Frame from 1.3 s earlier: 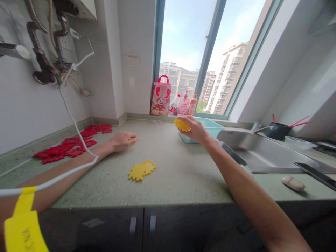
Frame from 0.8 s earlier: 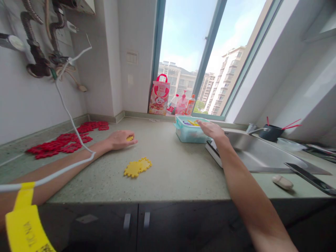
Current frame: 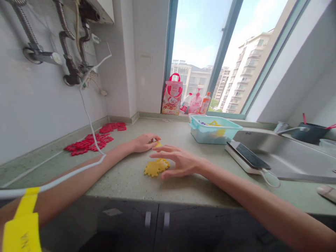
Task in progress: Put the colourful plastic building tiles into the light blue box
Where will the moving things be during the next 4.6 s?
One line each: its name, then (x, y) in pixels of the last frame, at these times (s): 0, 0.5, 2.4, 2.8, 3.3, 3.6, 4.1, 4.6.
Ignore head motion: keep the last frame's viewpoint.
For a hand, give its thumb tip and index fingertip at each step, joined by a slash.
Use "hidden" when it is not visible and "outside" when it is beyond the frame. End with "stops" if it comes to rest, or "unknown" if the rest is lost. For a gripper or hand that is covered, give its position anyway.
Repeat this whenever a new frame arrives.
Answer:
bunch of yellow tiles: (156, 167) (165, 161) hidden hidden hidden hidden hidden hidden
pile of red tiles: (92, 141) (92, 141) (120, 133) (148, 140) (162, 147) (157, 147) (162, 146) (163, 145)
left hand: (157, 144)/(161, 142) (156, 139)/(159, 140) (132, 134)/(130, 126) (159, 146)/(161, 134) (173, 146)/(175, 142) (133, 125)/(133, 126) (142, 159)/(146, 140) (152, 142)/(155, 133)
right hand: (161, 177)/(150, 158) (165, 167)/(157, 162) (214, 117)/(217, 115) (180, 132)/(179, 121) (175, 143)/(173, 136) (176, 139)/(169, 136) (186, 151)/(181, 141) (187, 147)/(181, 139)

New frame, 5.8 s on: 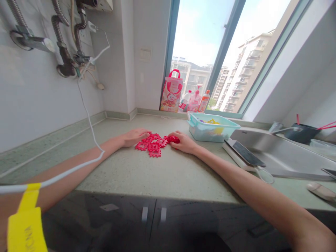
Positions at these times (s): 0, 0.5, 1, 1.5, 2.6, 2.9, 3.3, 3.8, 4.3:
handful of red tiles: (173, 139) (174, 140) (188, 122) (212, 116) (206, 122) stops
handful of red tiles: hidden hidden (180, 147) (180, 147) (179, 140) (167, 145) (168, 146) (169, 134) (164, 145)
left hand: (150, 134)/(152, 133) (150, 134)/(152, 133) (150, 135)/(152, 133) (151, 135)/(152, 132) (139, 136)/(138, 133) (138, 141)/(139, 136) (143, 137)/(140, 132) (149, 143)/(151, 137) (154, 139)/(156, 136)
right hand: (172, 143)/(168, 139) (173, 144)/(171, 139) (186, 125)/(186, 120) (206, 118)/(210, 116) (178, 143)/(174, 135) (165, 150)/(158, 143) (167, 151)/(162, 144) (168, 139)/(164, 130) (160, 147)/(154, 136)

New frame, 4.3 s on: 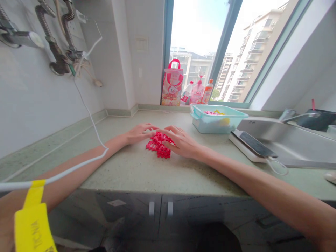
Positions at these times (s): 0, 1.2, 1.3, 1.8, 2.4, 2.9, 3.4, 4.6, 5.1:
pile of red tiles: (160, 144) (159, 138) (159, 138) (159, 138) (159, 138) (159, 138) (167, 138) hidden hidden
handful of red tiles: (167, 140) (174, 140) (174, 140) (176, 138) (214, 113) (214, 113) (214, 113) hidden hidden
handful of red tiles: hidden hidden hidden hidden hidden hidden hidden (171, 139) (166, 145)
left hand: (157, 134)/(159, 131) (153, 128)/(155, 132) (153, 128)/(155, 131) (153, 128)/(155, 132) (153, 130)/(155, 132) (153, 129)/(156, 132) (158, 138)/(162, 137) (160, 151)/(162, 139) (157, 129)/(158, 128)
right hand: (163, 142)/(156, 131) (171, 148)/(167, 141) (172, 147)/(167, 141) (172, 142)/(169, 137) (214, 109)/(222, 106) (174, 136)/(171, 126) (172, 138)/(168, 130) (172, 143)/(165, 133) (162, 151)/(157, 145)

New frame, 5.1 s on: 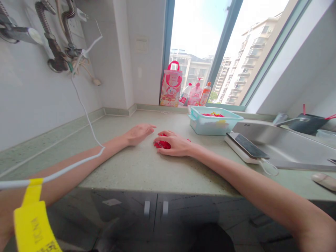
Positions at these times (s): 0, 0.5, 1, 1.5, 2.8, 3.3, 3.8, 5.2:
handful of red tiles: (163, 144) (165, 145) (168, 146) (212, 102) (213, 112) (213, 112) (213, 112) hidden
small bunch of red tiles: (190, 143) (190, 143) (190, 143) (190, 143) (190, 143) (190, 143) (185, 143) (178, 142)
right hand: (159, 151)/(154, 144) (162, 149)/(157, 145) (162, 150)/(165, 147) (201, 101)/(201, 102) (212, 109)/(209, 108) (180, 143)/(178, 135) (184, 150)/(179, 139) (179, 148)/(180, 143)

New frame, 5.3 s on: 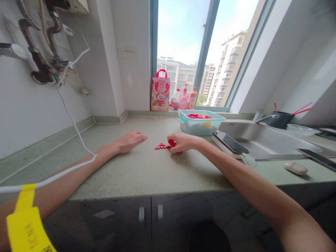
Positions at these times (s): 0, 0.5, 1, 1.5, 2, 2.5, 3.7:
small bunch of red tiles: (167, 145) (163, 143) (164, 144) (166, 143) (207, 106) (208, 112) (199, 116)
light blue plastic box: (201, 122) (201, 122) (201, 122) (201, 122) (201, 122) (201, 122) (195, 125)
right hand: (171, 151)/(171, 146) (162, 149)/(158, 142) (163, 150)/(162, 145) (166, 150)/(162, 146) (203, 108)/(203, 104) (202, 113)/(205, 111) (211, 117)/(212, 117)

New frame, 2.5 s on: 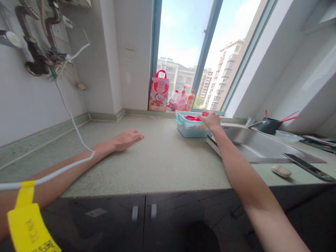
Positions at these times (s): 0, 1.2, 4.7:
small bunch of red tiles: (205, 115) (196, 118) hidden
light blue plastic box: (193, 125) (192, 126) (139, 139)
left hand: (142, 137)/(144, 139) (143, 138)/(145, 140) (117, 115)/(129, 119)
right hand: (199, 115)/(202, 113) (207, 120)/(208, 120) (164, 125)/(157, 115)

